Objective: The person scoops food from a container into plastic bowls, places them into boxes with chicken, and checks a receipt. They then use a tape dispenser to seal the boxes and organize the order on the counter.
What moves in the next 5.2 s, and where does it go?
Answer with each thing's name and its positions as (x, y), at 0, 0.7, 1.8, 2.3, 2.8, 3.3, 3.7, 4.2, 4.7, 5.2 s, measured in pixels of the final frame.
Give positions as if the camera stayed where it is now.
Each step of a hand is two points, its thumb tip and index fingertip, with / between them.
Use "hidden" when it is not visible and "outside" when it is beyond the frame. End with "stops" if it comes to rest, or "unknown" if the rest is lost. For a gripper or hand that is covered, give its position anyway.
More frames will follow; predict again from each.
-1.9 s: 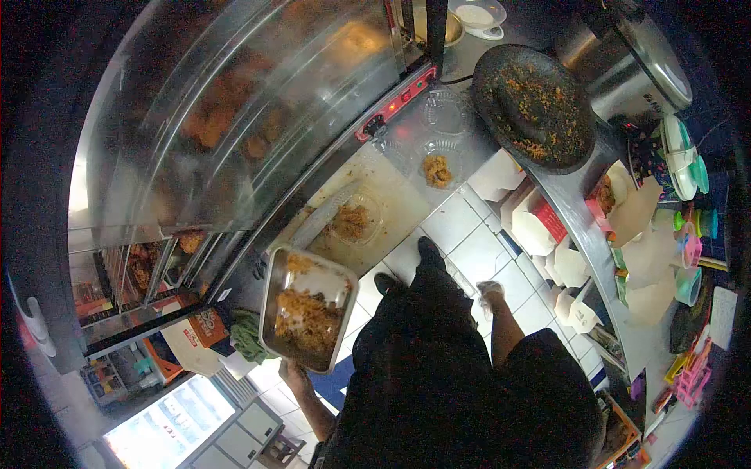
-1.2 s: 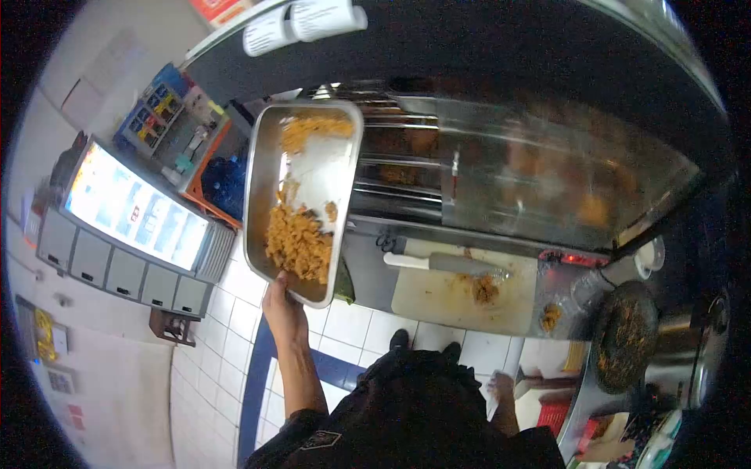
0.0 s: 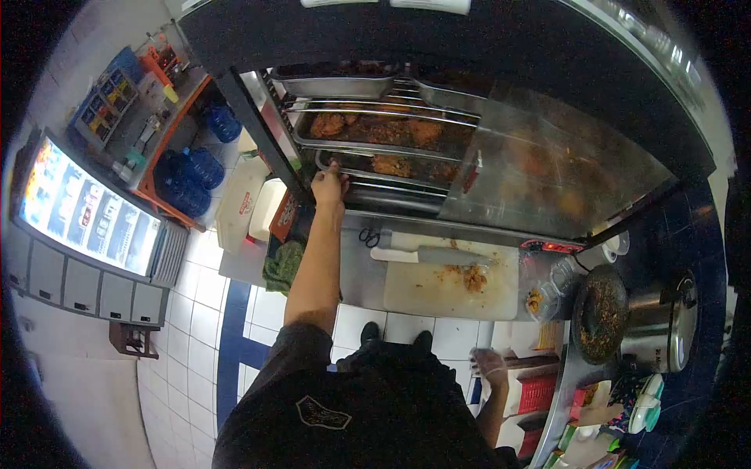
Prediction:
small steel food container: hidden (363, 185) (490, 368) (530, 371) (507, 385) (505, 385) (468, 336) (435, 292) stops
steel container lid: hidden (363, 173) (492, 366) (529, 370) (507, 384) (505, 383) (467, 333) (437, 290) (344, 279) (359, 264)
baking tray with fried chicken piece: (385, 166) (386, 189) (385, 164) stops
left hand: (334, 160)/(335, 169) (342, 226)/(360, 229) (368, 164)/(353, 168) (415, 175)/(418, 180) (498, 189)/(505, 202) (483, 166)/(496, 185) (442, 279)/(439, 271) (432, 289)/(434, 281) (338, 269)/(346, 269) (407, 279)/(408, 272)
right hand: (475, 350)/(471, 352) (376, 179)/(385, 189) (500, 393)/(507, 387) (544, 395)/(545, 386) (519, 409)/(522, 404) (516, 409)/(518, 404) (490, 346)/(491, 336) (466, 285)/(458, 282) (460, 290)/(460, 293) (462, 292)/(459, 296)

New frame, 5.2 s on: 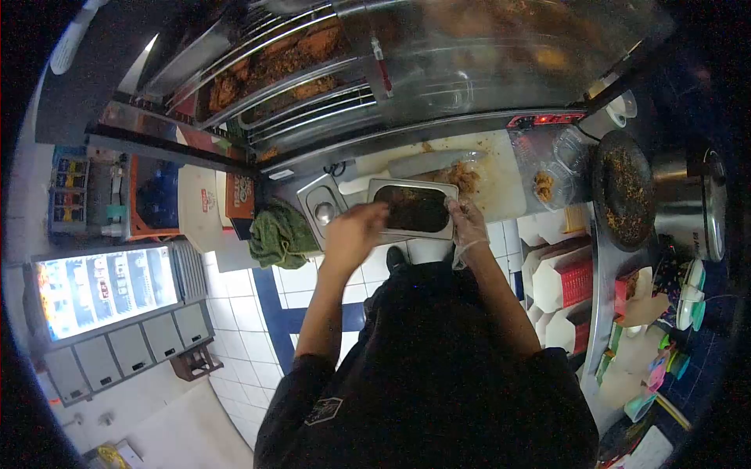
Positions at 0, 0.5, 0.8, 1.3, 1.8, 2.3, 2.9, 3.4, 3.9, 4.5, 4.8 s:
black serving ladle: hidden (410, 211) (414, 207) (426, 214) (428, 217) (422, 217) (427, 220) (420, 210) (407, 213) (426, 214) (415, 218)
left hand: (370, 213)/(369, 204) (403, 215)/(400, 206) (411, 229)/(409, 220) (416, 226)/(417, 222) (421, 219)/(423, 216) (412, 217)/(412, 216) (404, 222)/(412, 224) (413, 198)/(407, 200) (401, 205)/(397, 210) (419, 222)/(418, 219) (405, 215)/(401, 217)
right hand: (449, 201)/(449, 207) (447, 204)/(447, 207) (447, 210)/(447, 211) (449, 212)/(449, 214) (448, 210)/(449, 213) (450, 208)/(449, 210) (450, 210)/(451, 210) (447, 208)/(447, 210) (442, 214)/(446, 206) (442, 213)/(448, 204) (435, 216)/(446, 205)

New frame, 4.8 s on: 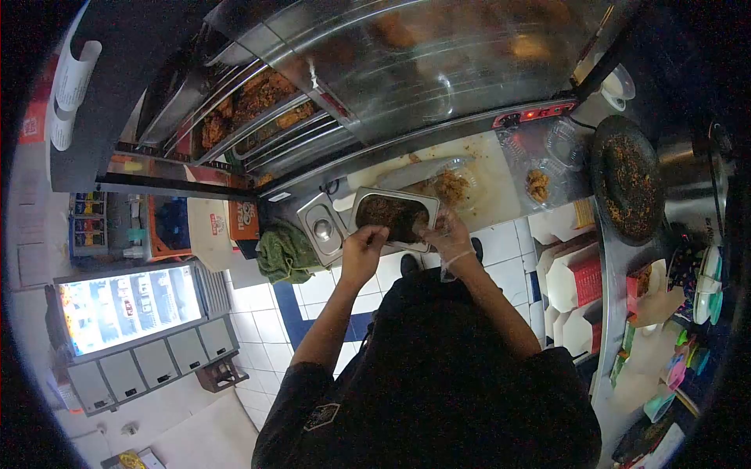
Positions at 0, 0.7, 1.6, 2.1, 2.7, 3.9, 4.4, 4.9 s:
black serving ladle: (397, 232) (399, 230) hidden hidden hidden (386, 217) (401, 191) (470, 181)
left hand: (386, 230)/(384, 231) (388, 242)/(392, 236) (448, 256)/(446, 237) (465, 265)/(461, 250) (470, 258)/(461, 249) (365, 212)/(367, 215) (374, 184)/(379, 193) (471, 169)/(461, 171)
right hand: (419, 228)/(430, 216) (427, 215)/(430, 216) (438, 212)/(441, 202) (441, 215)/(443, 205) (444, 215)/(446, 205) (435, 228)/(435, 228) stops

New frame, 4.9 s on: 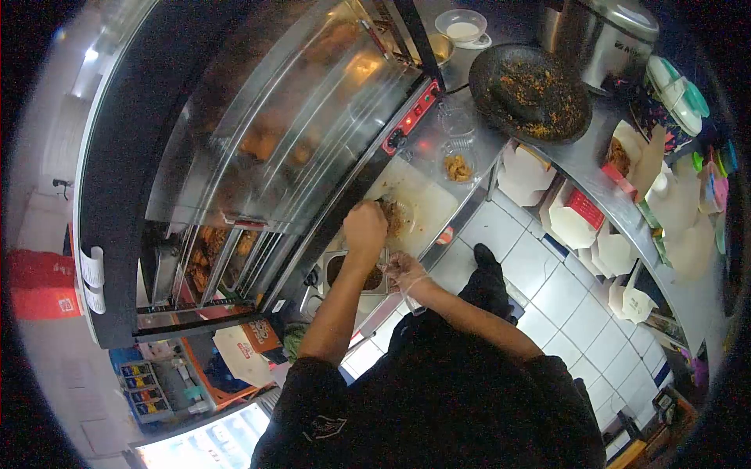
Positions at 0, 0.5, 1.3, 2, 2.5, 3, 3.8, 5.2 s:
black serving ladle: (383, 210) (397, 206) (322, 266) (347, 273) (356, 274) (362, 273) (364, 273) (348, 287)
left hand: (375, 201)/(372, 208) (385, 200)/(382, 203) (307, 269)/(313, 273) (350, 284)/(350, 278) (351, 280)/(353, 276) (357, 274)/(357, 273) (355, 275)/(355, 275) (335, 294)/(339, 292)

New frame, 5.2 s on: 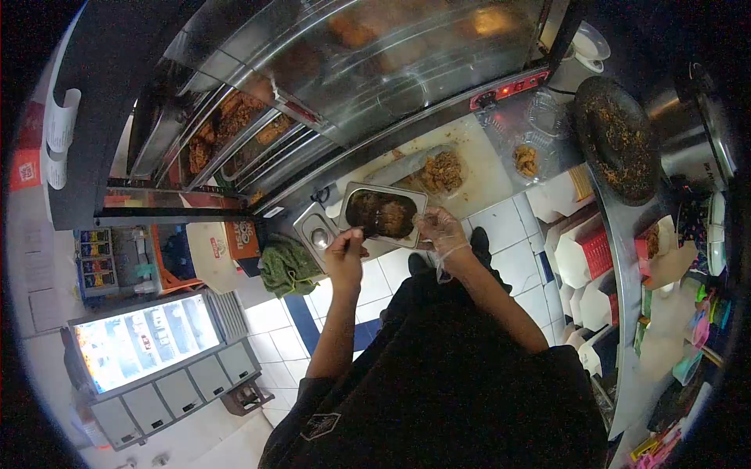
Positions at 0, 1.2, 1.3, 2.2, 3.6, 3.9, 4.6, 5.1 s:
small steel food container: (383, 215) (382, 218) (382, 219) (396, 229) (604, 231) (605, 229) (602, 226) (549, 224)
black serving ladle: (375, 227) (389, 230) (387, 230) (374, 223) (554, 146) (564, 143) (553, 141) (514, 191)
left hand: (358, 230)/(361, 229) (376, 232)/(379, 234) (371, 229)/(376, 232) (345, 231)/(350, 231) (551, 159)/(551, 150) (561, 157)/(565, 148) (551, 150)/(551, 146) (487, 180)/(487, 181)
right hand: (418, 220)/(420, 213) (415, 224)/(417, 215) (416, 224)/(417, 215) (425, 220)/(424, 204) (621, 251)/(621, 246) (620, 249)/(619, 244) (622, 245)/(621, 239) (584, 226)/(578, 217)

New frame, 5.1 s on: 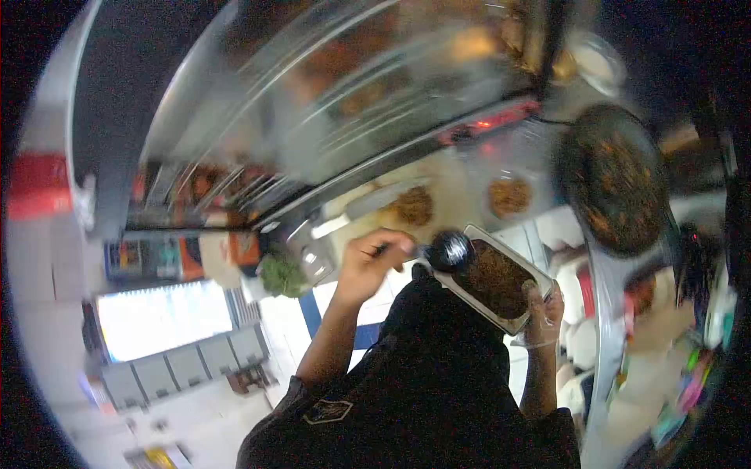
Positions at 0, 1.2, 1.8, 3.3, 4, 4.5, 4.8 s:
small steel food container: (493, 279) (368, 246) (367, 251) (237, 244) (254, 191) (251, 184) (251, 184)
steel container lid: (312, 257) (305, 251) (337, 252) (222, 243) (248, 188) (250, 181) (250, 181)
baking tray with fried chicken piece: (247, 177) (247, 177) (247, 177) (262, 188) (267, 182) (270, 175) (270, 175)
green cloth: (283, 276) (283, 276) (283, 276) (283, 276) (283, 276) (280, 271) (289, 244)
left hand: (405, 240)/(410, 239) (300, 247)/(290, 248) (332, 283)/(330, 265) (188, 281)/(190, 277) (218, 217)/(228, 215) (295, 265)/(279, 262) (302, 249)/(293, 239)
right hand: (531, 288)/(532, 275) (357, 252)/(366, 238) (373, 243)/(371, 239) (256, 211)/(272, 208) (256, 208)/(261, 208) (281, 231)/(292, 229) (312, 231)/(311, 241)

